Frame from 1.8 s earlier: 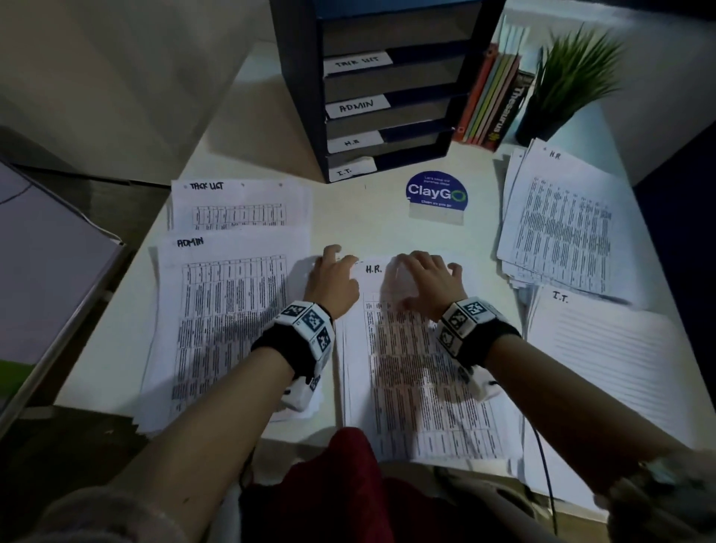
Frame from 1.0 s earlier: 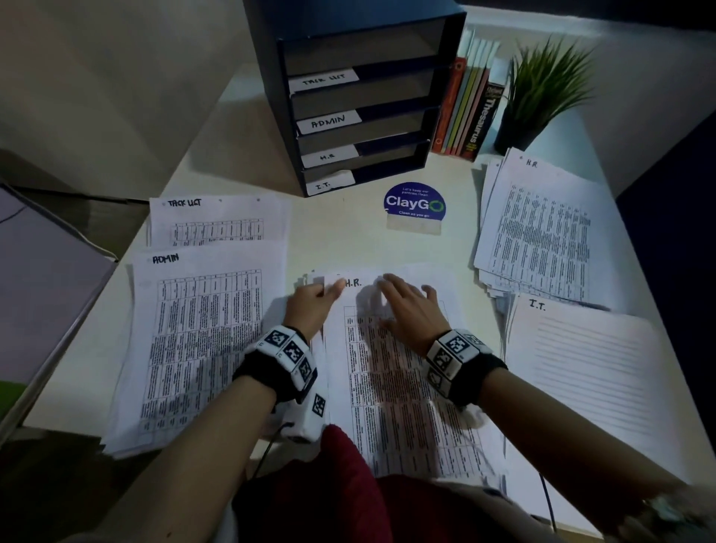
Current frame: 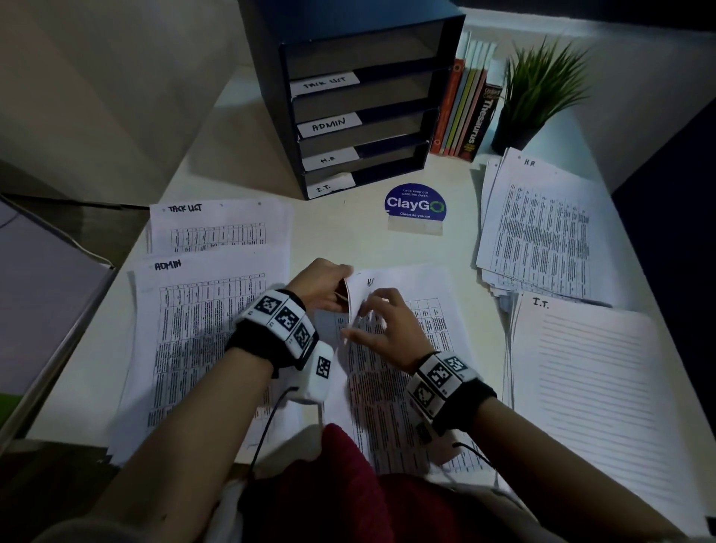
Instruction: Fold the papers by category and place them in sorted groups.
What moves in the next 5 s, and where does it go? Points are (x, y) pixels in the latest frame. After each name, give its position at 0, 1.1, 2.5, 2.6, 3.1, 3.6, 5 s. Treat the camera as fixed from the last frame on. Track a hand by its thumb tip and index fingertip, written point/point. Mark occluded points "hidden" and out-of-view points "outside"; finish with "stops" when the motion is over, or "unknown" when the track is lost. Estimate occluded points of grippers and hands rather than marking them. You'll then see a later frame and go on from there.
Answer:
printed sheets marked H.R.: (403, 375) (405, 380) (423, 373) (425, 372) (393, 346) (399, 352) (397, 358)
faintly printed sheet marked I.T.: hidden hidden (365, 347) (353, 347) (303, 288) (347, 247) (578, 396)
left hand: (353, 270)/(358, 284) (362, 297)/(365, 292) (352, 299)/(353, 278) (368, 300)/(368, 302) (328, 289)/(331, 288) (305, 232)/(323, 202) (380, 335)/(374, 288)
right hand: (338, 333)/(359, 316) (361, 286)/(374, 296) (391, 261)/(383, 264) (387, 263)/(376, 261) (437, 293)/(450, 297) (452, 317)/(447, 331) (664, 438)/(701, 428)

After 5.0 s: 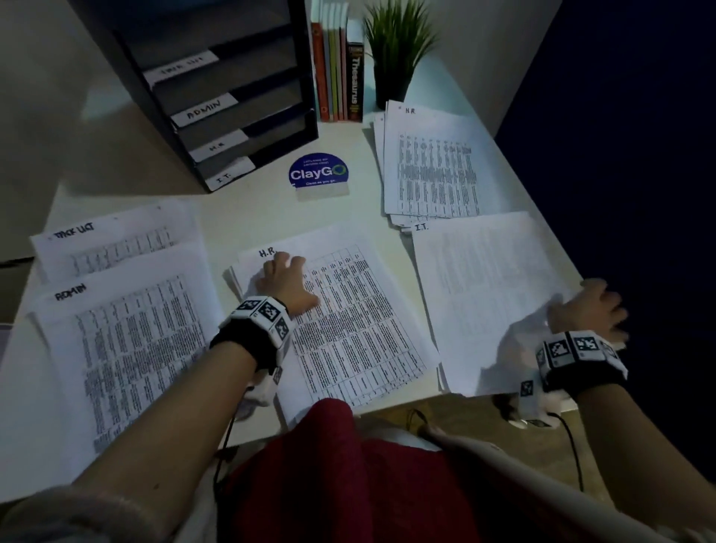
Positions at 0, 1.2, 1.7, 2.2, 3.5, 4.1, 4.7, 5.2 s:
printed sheets marked H.R.: (336, 313) (332, 323) (337, 320) (347, 340) (346, 333) stops
faintly printed sheet marked I.T.: (492, 297) (480, 259) stops
printed sheets marked ADMIN: hidden hidden (279, 254) (303, 259) (260, 293) (180, 187) (143, 350) (155, 368)
left hand: (314, 297)/(298, 257) (241, 264)/(248, 274) (244, 255)/(253, 275) (241, 238)/(241, 249) (257, 255)/(259, 252) (119, 177)/(109, 173) (35, 349)/(31, 352) (99, 304)/(79, 295)
right hand: (557, 306)/(580, 289) (324, 275)/(289, 236) (275, 275)/(277, 248) (288, 283)/(289, 274) (278, 267)/(276, 265) (255, 144)/(301, 85) (207, 316)/(210, 299) (213, 270)/(214, 263)

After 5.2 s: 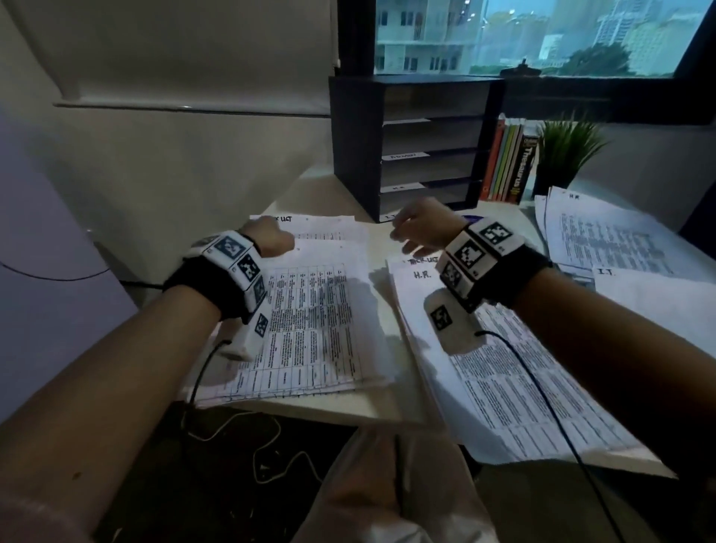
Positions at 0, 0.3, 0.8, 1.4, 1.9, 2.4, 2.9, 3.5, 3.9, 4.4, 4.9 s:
printed sheets marked H.R.: (498, 347) (498, 347) (498, 347) (514, 367) (518, 356) (516, 365) (519, 367) (520, 367) (519, 368) (518, 374) (521, 367)
printed sheets marked TASK LIST: (423, 261) (423, 261) (439, 265) (420, 278) (424, 262) (430, 265) (425, 267) (427, 265) (429, 266) (439, 293) (445, 260)
left hand: (292, 242)/(277, 238) (397, 239)/(403, 243) (432, 257)/(431, 262) (414, 257)/(410, 261) (407, 263)/(405, 261) (429, 268)/(416, 287) (406, 261)/(410, 255) (411, 267)/(402, 270) (421, 263)/(413, 271) (410, 252)/(402, 270) (449, 231)/(433, 251)
right hand: (395, 232)/(395, 231) (458, 257)/(457, 253) (465, 301)/(450, 255) (459, 282)/(457, 283) (441, 270)/(457, 285) (440, 289)/(437, 279) (444, 294)/(438, 284) (437, 286)/(424, 250) (439, 282)/(431, 253) (447, 306)/(449, 290) (446, 263)/(448, 254)

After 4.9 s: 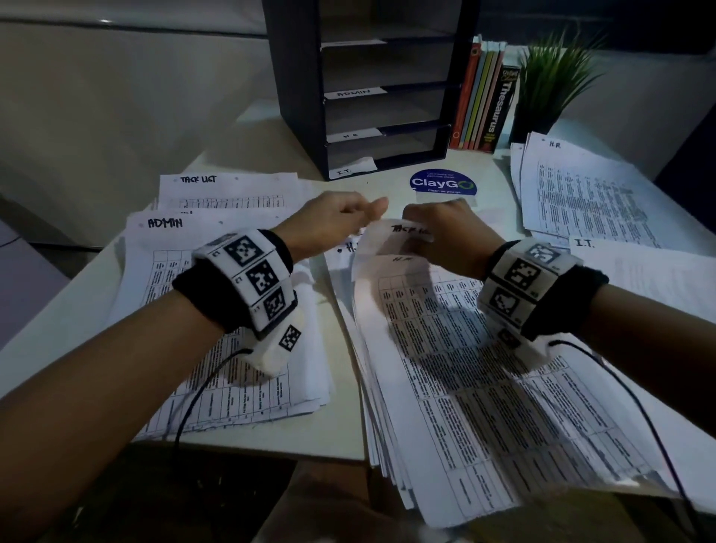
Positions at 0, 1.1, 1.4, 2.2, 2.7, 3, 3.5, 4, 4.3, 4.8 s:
printed sheets marked H.R.: (481, 358) (479, 357) (485, 341) (485, 341) (485, 341) (485, 341) (485, 341) (497, 352) (520, 360) (526, 371)
printed sheets marked ADMIN: (222, 313) (222, 313) (222, 313) (207, 317) (181, 289) (190, 288) (216, 304) (227, 299) stops
printed sheets marked TASK LIST: (397, 237) (388, 188) (346, 81) (290, 42) (267, 75) (256, 120) (239, 187) stops
left hand: (397, 205)/(382, 226) (353, 108)/(345, 108) (246, 4)/(255, 13) (230, 263)/(197, 221) (187, 209)/(189, 178) (190, 217)/(192, 187) (211, 217)/(202, 193) (296, 213)/(296, 202) (359, 265)/(355, 245) (388, 285)/(353, 282)
right hand: (399, 240)/(401, 228) (421, 264)/(409, 247) (413, 164)/(442, 138) (350, 107)/(347, 99) (319, 155)/(322, 150) unknown

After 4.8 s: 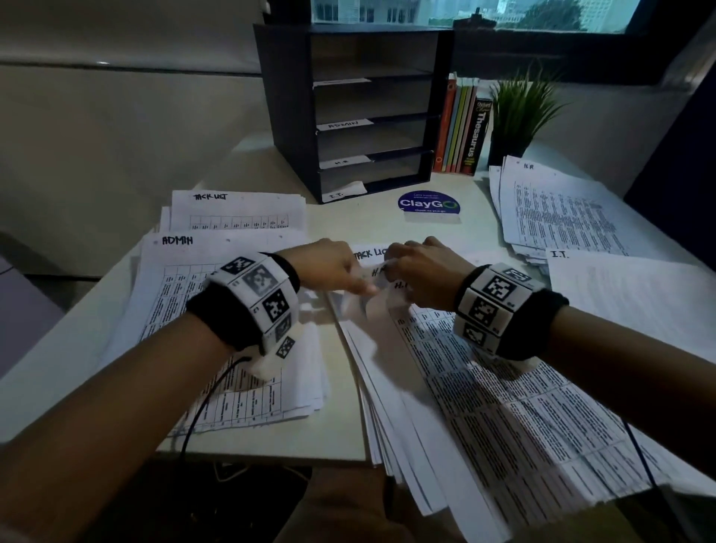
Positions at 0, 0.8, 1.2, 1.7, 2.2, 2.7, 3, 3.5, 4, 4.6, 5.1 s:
printed sheets marked H.R.: (515, 375) (503, 355) (442, 247) (483, 145) (593, 127) (566, 211) (561, 217) stops
faintly printed sheet marked I.T.: hidden hidden (468, 389) (468, 389) (468, 389) (468, 389) (468, 389) (454, 368) (465, 393) (466, 389) (480, 390)
left hand: (382, 297)/(349, 296) (384, 244)/(365, 266) (373, 175)/(363, 162) (412, 86)/(392, 90) (493, 229)/(470, 228) (467, 278)/(457, 250) (434, 265)/(421, 239) (336, 268)/(352, 268) (351, 251)/(340, 278) (362, 291)/(348, 304) (349, 285)/(356, 273)
right hand: (396, 285)/(375, 273) (414, 247)/(398, 212) (497, 146)/(532, 112) (564, 148)/(578, 127) (665, 196)/(667, 195) (624, 233)/(626, 226) (557, 208)/(556, 207) (409, 314)/(403, 257) (401, 301)/(378, 277) (406, 302)/(379, 261) (406, 291)/(393, 280)

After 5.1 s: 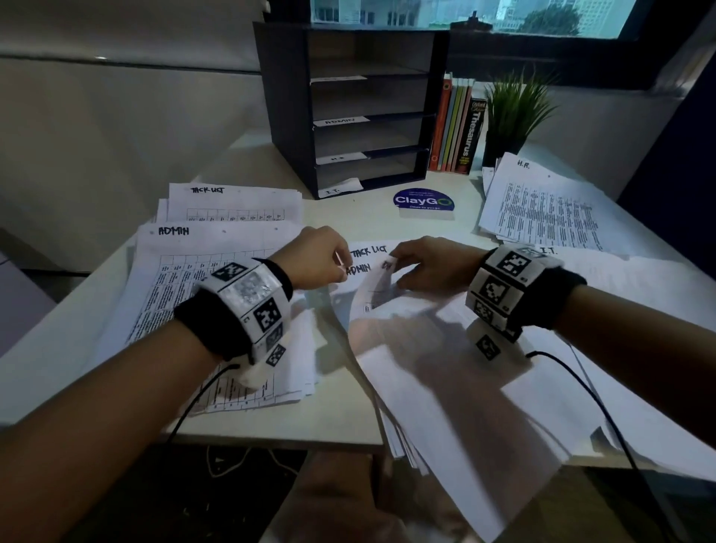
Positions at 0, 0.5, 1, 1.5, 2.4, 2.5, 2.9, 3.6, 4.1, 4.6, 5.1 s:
faintly printed sheet marked I.T.: (470, 375) (469, 385) (474, 380) (470, 363) (480, 380) (480, 380) (480, 380) (480, 380) (480, 380) (480, 380) (482, 387)
printed sheets marked ADMIN: (360, 275) (374, 285) (379, 263) (374, 236) (296, 104) (263, 108) (162, 201) (198, 309) (207, 307) stops
left hand: (344, 273)/(351, 262) (368, 235)/(355, 263) (382, 196)/(375, 239) (338, 232)/(338, 231) outside/(180, 11) (119, 23)/(148, 39) (30, 99)/(43, 91) (128, 305)/(117, 312) (206, 260)/(190, 257) (369, 288)/(361, 285) (352, 246)/(342, 252)
right hand: (400, 280)/(388, 270) (387, 267)/(385, 250) (390, 245)/(384, 230) (396, 274)/(378, 239) (376, 157)/(386, 136) (343, 140)/(370, 110) (268, 177)/(269, 179) (288, 265)/(299, 269) (316, 243)/(310, 248) (413, 306)/(405, 258) (424, 295)/(426, 283)

